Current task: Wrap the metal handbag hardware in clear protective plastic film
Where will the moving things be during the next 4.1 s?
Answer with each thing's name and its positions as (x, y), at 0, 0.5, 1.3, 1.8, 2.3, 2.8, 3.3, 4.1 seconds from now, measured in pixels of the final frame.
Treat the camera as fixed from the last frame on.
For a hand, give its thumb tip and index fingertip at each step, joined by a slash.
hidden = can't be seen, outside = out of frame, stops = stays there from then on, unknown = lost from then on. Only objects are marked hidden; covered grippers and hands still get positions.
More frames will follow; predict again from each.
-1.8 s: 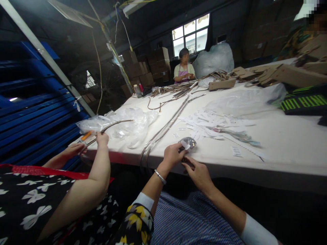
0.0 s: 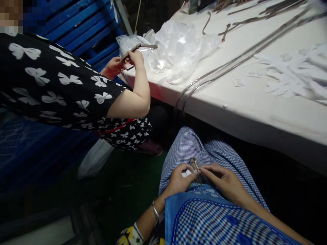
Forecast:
left hand: (199, 175)/(195, 173) (200, 175)/(199, 176) (201, 176)/(199, 176) (202, 173)/(198, 173) (202, 174)/(199, 175) (201, 177)/(200, 176) (205, 181)/(204, 181) (201, 171)/(199, 167)
right hand: (201, 171)/(200, 171) (204, 178)/(207, 178) (206, 178)/(208, 173) (211, 179)/(210, 174) (208, 177)/(208, 173) (201, 172)/(197, 171) (192, 154)/(192, 155) (203, 180)/(195, 163)

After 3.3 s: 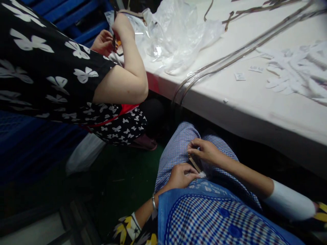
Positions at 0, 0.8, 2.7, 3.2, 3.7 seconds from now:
long plastic-sleeved strap with gold clasps: hidden hidden (271, 39) (271, 39) (283, 26)
left hand: (201, 175)/(199, 175) (198, 167)/(195, 162) unknown
right hand: (189, 148)/(189, 150) (199, 174)/(192, 158) (241, 150)/(234, 138) unknown

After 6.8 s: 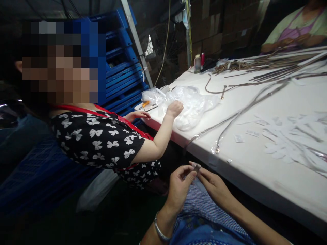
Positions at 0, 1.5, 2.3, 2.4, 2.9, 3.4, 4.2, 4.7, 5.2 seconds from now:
long plastic-sleeved strap with gold clasps: (196, 168) (200, 191) (197, 181) (197, 172) (202, 156) (196, 168) (194, 182) (205, 157) (196, 175)
left hand: (197, 172)/(196, 169) (202, 193)/(206, 191) (185, 181)/(196, 188) (182, 179)/(195, 171) (195, 176)/(206, 181) (193, 179)/(202, 190) (185, 179)/(188, 171) (197, 183)/(202, 178) (186, 179)/(192, 193)
right hand: (195, 173)/(188, 167) (204, 197)/(209, 205) (209, 182)/(212, 197) (210, 172)/(212, 184) (215, 150)/(208, 148) (202, 170)/(191, 164) (200, 184)/(203, 196) (217, 156)/(201, 151) (204, 185)/(197, 177)

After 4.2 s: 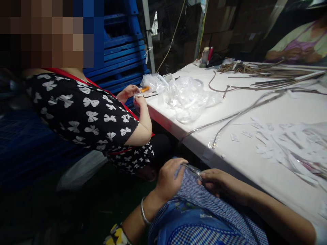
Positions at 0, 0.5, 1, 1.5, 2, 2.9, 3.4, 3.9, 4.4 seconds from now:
long plastic-sleeved strap with gold clasps: (195, 172) (211, 149) (200, 166) (201, 179) (231, 142) (211, 175) (231, 149) (212, 172) (225, 181)
left hand: (184, 168)/(189, 161) (195, 173)/(199, 169) (189, 168)/(192, 182) (193, 182)/(200, 170) (200, 177)/(204, 186) (203, 180)/(206, 168) (215, 174)/(214, 179) (201, 163)/(201, 160) (208, 168)/(215, 166)
right hand: (199, 174)/(200, 185) (227, 149)/(209, 143) (203, 176)/(196, 168) (202, 182)/(201, 191) (247, 144)/(228, 136) (218, 170)/(211, 179) (228, 156)/(221, 149) (215, 176)/(219, 186) (237, 183)/(218, 191)

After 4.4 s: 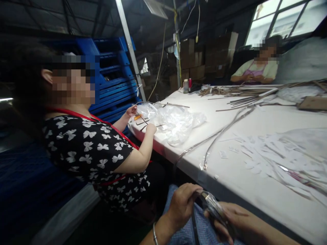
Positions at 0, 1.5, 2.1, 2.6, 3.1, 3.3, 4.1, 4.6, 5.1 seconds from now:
long plastic-sleeved strap with gold clasps: (213, 206) (213, 178) (230, 179) (252, 194) (256, 188) (257, 187) (237, 167) (242, 171) (256, 174)
white paper tie strip: hidden hidden hidden hidden hidden hidden hidden outside (280, 195)
left hand: (197, 193)/(204, 190) (205, 185)/(211, 193) (224, 188)/(223, 177) (252, 204)/(248, 191) (258, 196)/(255, 187) (262, 196)/(258, 188) (244, 176)/(238, 170) (247, 179)/(242, 174) (260, 179)/(254, 178)
right hand: (219, 207)/(207, 220) (213, 189)/(204, 179) (230, 188)/(220, 172) (251, 202)/(239, 183) (261, 194)/(244, 178) (261, 193)/(245, 180) (306, 205)/(301, 195) outside (294, 200)/(287, 205)

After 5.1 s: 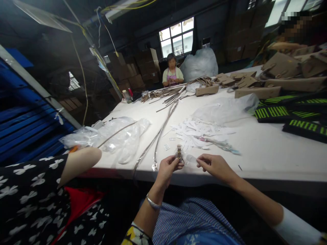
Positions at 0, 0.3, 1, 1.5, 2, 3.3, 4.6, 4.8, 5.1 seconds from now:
long plastic-sleeved strap with gold clasps: (180, 154) (179, 154) (176, 155) (177, 154) (177, 155) (180, 156) (189, 151) (190, 150) (189, 153)
white paper tie strip: (193, 161) (193, 162) (203, 173) (199, 170) (201, 173) (197, 170) (194, 165) (192, 160) (185, 161)
left hand: (181, 158)/(181, 157) (181, 157)/(182, 157) (178, 158)/(179, 157) (179, 158)/(179, 157) (179, 158)/(179, 156) (182, 159)/(182, 158) (188, 158)/(191, 153) (188, 157)/(190, 151) (187, 159)/(187, 153)
right hand: (198, 160)/(198, 164) (194, 160)/(192, 162) (199, 164)/(195, 161) (197, 164)/(196, 160) (194, 162)/(193, 160) (191, 163)/(195, 173) (192, 156)/(191, 159) (194, 156)/(193, 159) (191, 156)/(192, 159)

